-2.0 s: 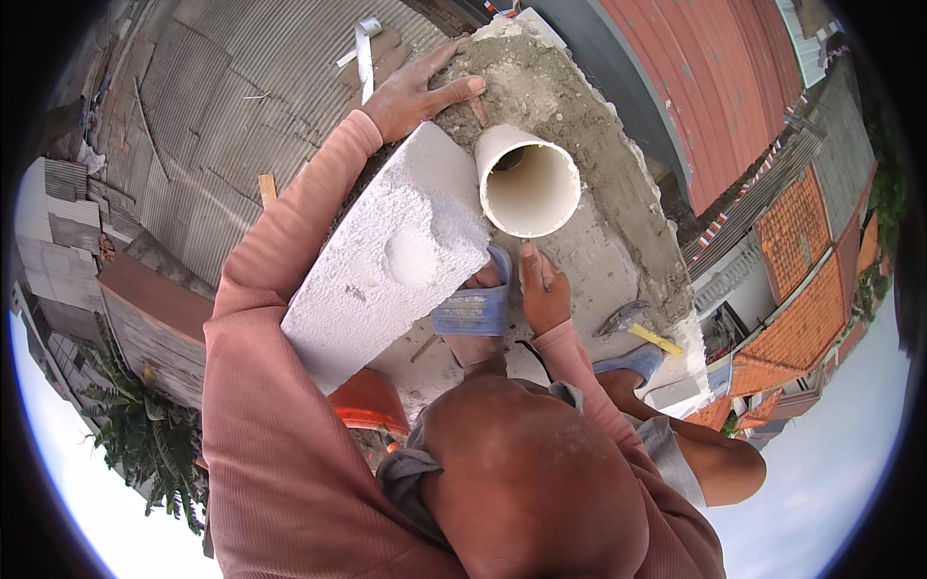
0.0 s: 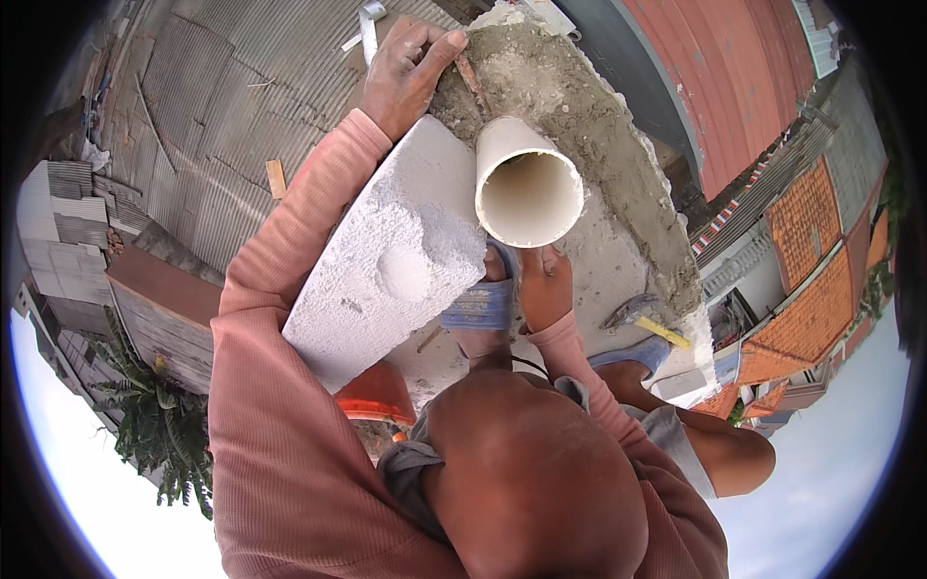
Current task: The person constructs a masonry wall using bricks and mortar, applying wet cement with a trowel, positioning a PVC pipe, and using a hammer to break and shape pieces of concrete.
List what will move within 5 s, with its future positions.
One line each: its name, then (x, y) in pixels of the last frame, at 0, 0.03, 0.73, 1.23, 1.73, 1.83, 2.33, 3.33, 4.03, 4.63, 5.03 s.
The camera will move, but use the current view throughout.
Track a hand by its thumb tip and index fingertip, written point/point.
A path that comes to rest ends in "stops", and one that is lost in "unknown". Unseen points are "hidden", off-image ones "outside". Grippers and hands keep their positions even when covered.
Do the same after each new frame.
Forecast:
rusty hacksaw blade: (477, 98) (472, 101) (475, 103) (481, 106) (482, 105) (481, 106) (527, 220) (523, 229) (525, 227) (507, 213) (519, 225)
left hand: (463, 43)/(451, 52) (456, 35)/(447, 45) (433, 21)/(440, 29) (467, 53)/(458, 56) (459, 47)/(455, 59) (465, 48)/(458, 59) (455, 73)/(438, 69) (474, 89)/(461, 83) (523, 212)/(545, 167) (507, 217)/(527, 187) (519, 217)/(550, 184)
right hand: (517, 245)/(513, 239) (517, 235)/(513, 230) (524, 231)/(515, 240) (515, 235)/(500, 239) (519, 226)/(509, 249) (523, 231)/(511, 253) (533, 240)/(525, 253) (532, 269)/(517, 278) (534, 259)/(527, 275) (522, 264)/(514, 273) (536, 286)/(525, 300)

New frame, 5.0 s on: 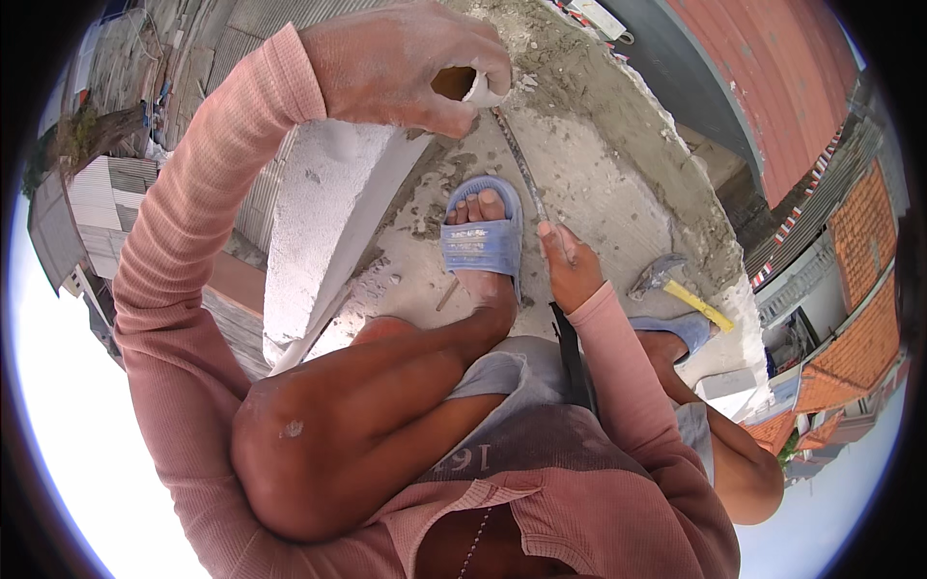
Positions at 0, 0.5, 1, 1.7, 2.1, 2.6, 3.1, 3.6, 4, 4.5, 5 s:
rusty hacksaw blade: (523, 168) (523, 170) (507, 144) (509, 129) (593, 209) (570, 217) (561, 200) (559, 212) (561, 211) (560, 211) (545, 224)
left hand: (456, 106)/(489, 81) (464, 97)/(497, 61) (474, 101)/(490, 49) (479, 102)/(485, 54) (486, 105)/(499, 59) (598, 172)/(583, 189) (529, 184)/(515, 191) (543, 176)/(537, 170) (542, 181)/(527, 167) (544, 179)/(532, 167) (541, 173)/(533, 162)
right hand: (541, 227)/(536, 248) (539, 218)/(535, 235) (519, 180)/(510, 204) (522, 153)/(521, 172) (605, 266)/(591, 269) (573, 251)/(565, 246) (567, 250)/(565, 251) (561, 247)/(560, 251) (563, 246)/(561, 250) (563, 247)/(560, 251) (550, 252)/(545, 255)

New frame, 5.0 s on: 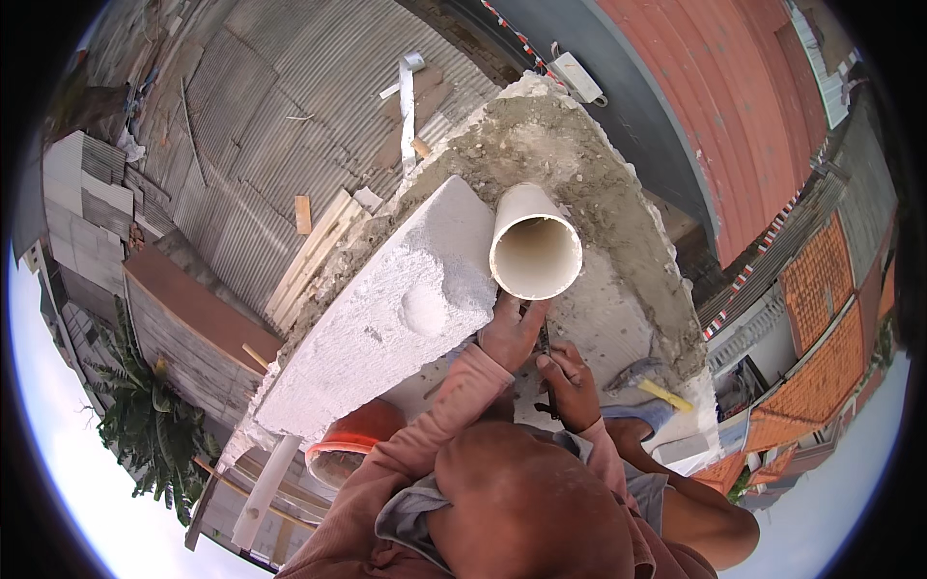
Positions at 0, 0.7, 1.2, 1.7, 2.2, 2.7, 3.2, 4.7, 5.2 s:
rusty hacksaw blade: (545, 336) (558, 340) (584, 229) (546, 213) (514, 225) (510, 237) (507, 230) (512, 258) (518, 289)
left hand: (551, 293)/(540, 276) (541, 278)/(530, 277) (618, 296)/(583, 248) (520, 224)/(470, 173) (535, 224)/(488, 178) (521, 220)/(514, 186) (505, 217)/(530, 184) (559, 206)/(558, 181) (584, 214)/(562, 169)
right hand: (546, 360)/(537, 358) (583, 379)/(568, 384) (608, 304)/(617, 265) (546, 291)/(554, 252) (523, 262)/(517, 228) (516, 265)/(509, 266) (514, 261)/(499, 261) (509, 301)/(496, 309) (522, 343)/(512, 350)

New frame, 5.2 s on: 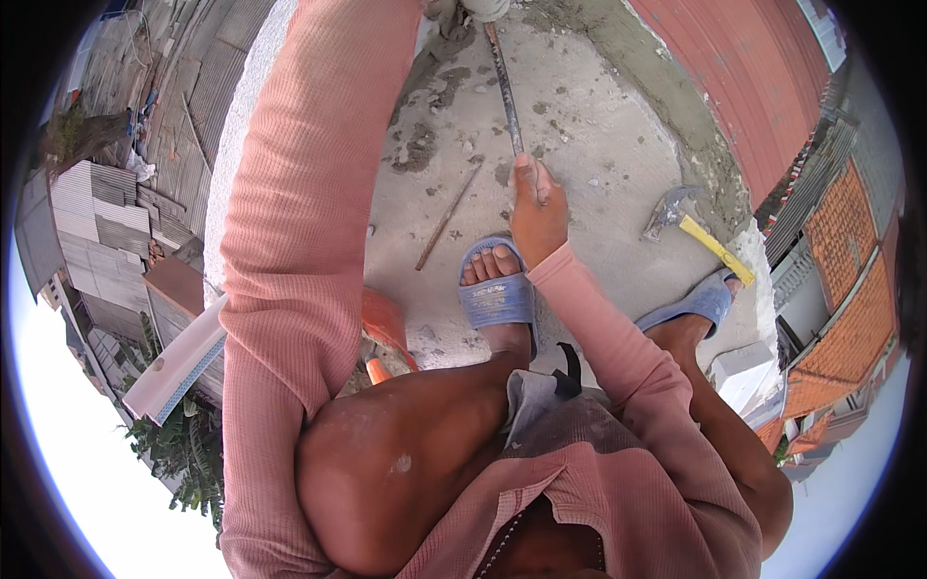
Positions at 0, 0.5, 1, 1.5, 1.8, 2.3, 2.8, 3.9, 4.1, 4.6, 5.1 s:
rusty hacksaw blade: (507, 98) (682, 308) (599, 273) (630, 210) (705, 188) (564, 87) hidden hidden hidden hidden hidden
right hand: (524, 162)/(516, 185) (734, 366)/(737, 362) (659, 294)/(660, 286) (707, 248)/(696, 238) (771, 241)/(759, 243) (573, 156)/(573, 180) outside outside outside outside outside

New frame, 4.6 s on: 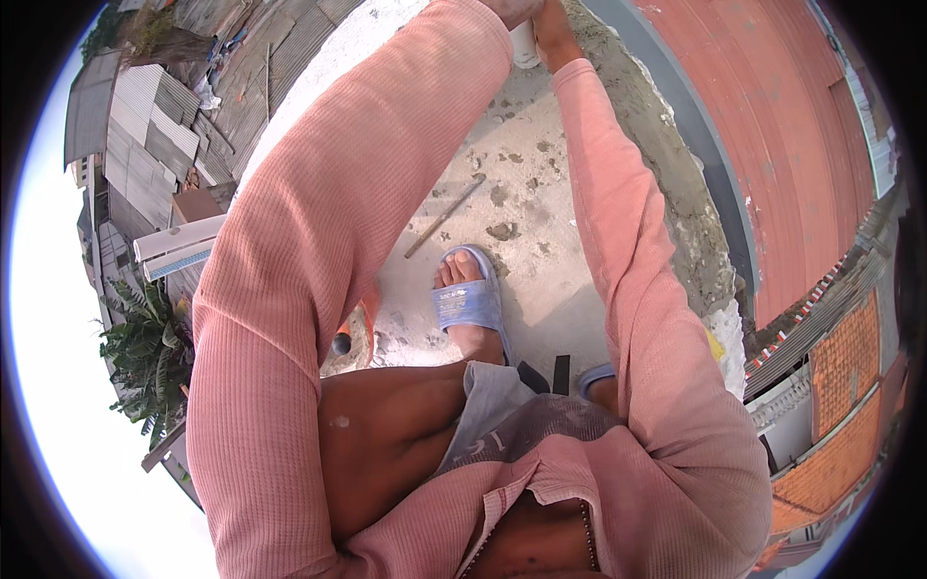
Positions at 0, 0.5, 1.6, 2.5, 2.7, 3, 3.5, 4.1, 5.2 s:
rusty hacksaw blade: hidden hidden (550, 73) (540, 47) (551, 62) (560, 141) (526, 137) (536, 179) (526, 233)
left hand: outside outside outside outside outside outside outside (438, 29)/outside (357, 101)/(331, 34)
right hand: outside outside (561, 102)/(559, 100) (540, 94)/(547, 70) (555, 99)/(559, 86) (566, 164)/(560, 165) (546, 189)/(553, 189) (552, 211)/(566, 222) (392, 54)/(371, 19)

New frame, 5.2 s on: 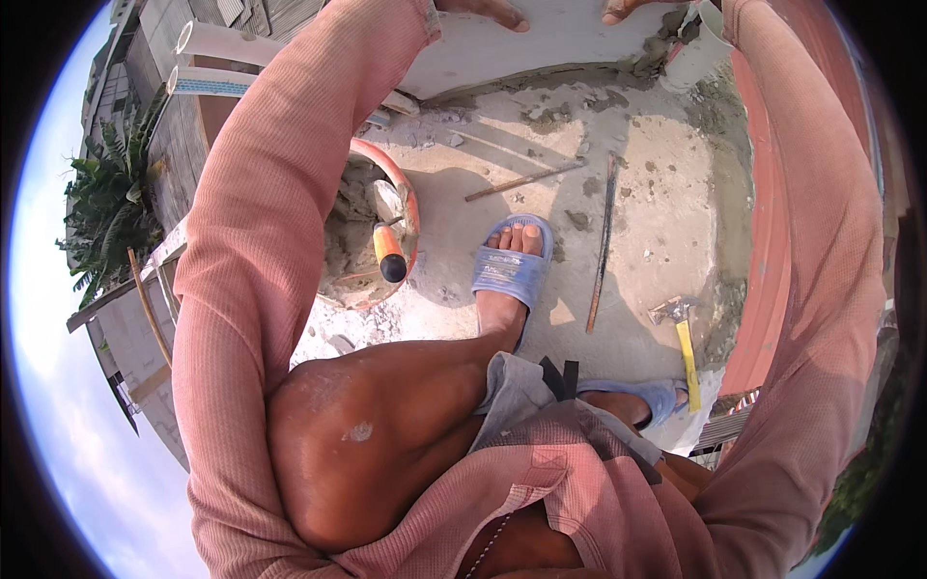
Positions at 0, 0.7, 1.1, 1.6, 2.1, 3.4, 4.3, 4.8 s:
large white concrete block: (543, 36) (506, 29) (522, 29) (527, 28) (522, 37) (219, 202) (300, 243) (269, 241)
small white concrete block piece: hidden (279, 112) (314, 95) (329, 93) (339, 87) (217, 334) (314, 354) (267, 338)
left hand: (520, 26)/outside (176, 150)/(179, 143) (311, 116)/(290, 65) (320, 97)/(308, 56) (324, 105)/(315, 65) (216, 337)/(204, 324) (290, 347)/(300, 347) (175, 254)/(175, 246)
right hand: (600, 13)/outside (610, 24)/outside (620, 42)/outside (613, 32)/outside (595, 36)/outside (199, 133)/(170, 154) (248, 206)/(249, 198) unknown

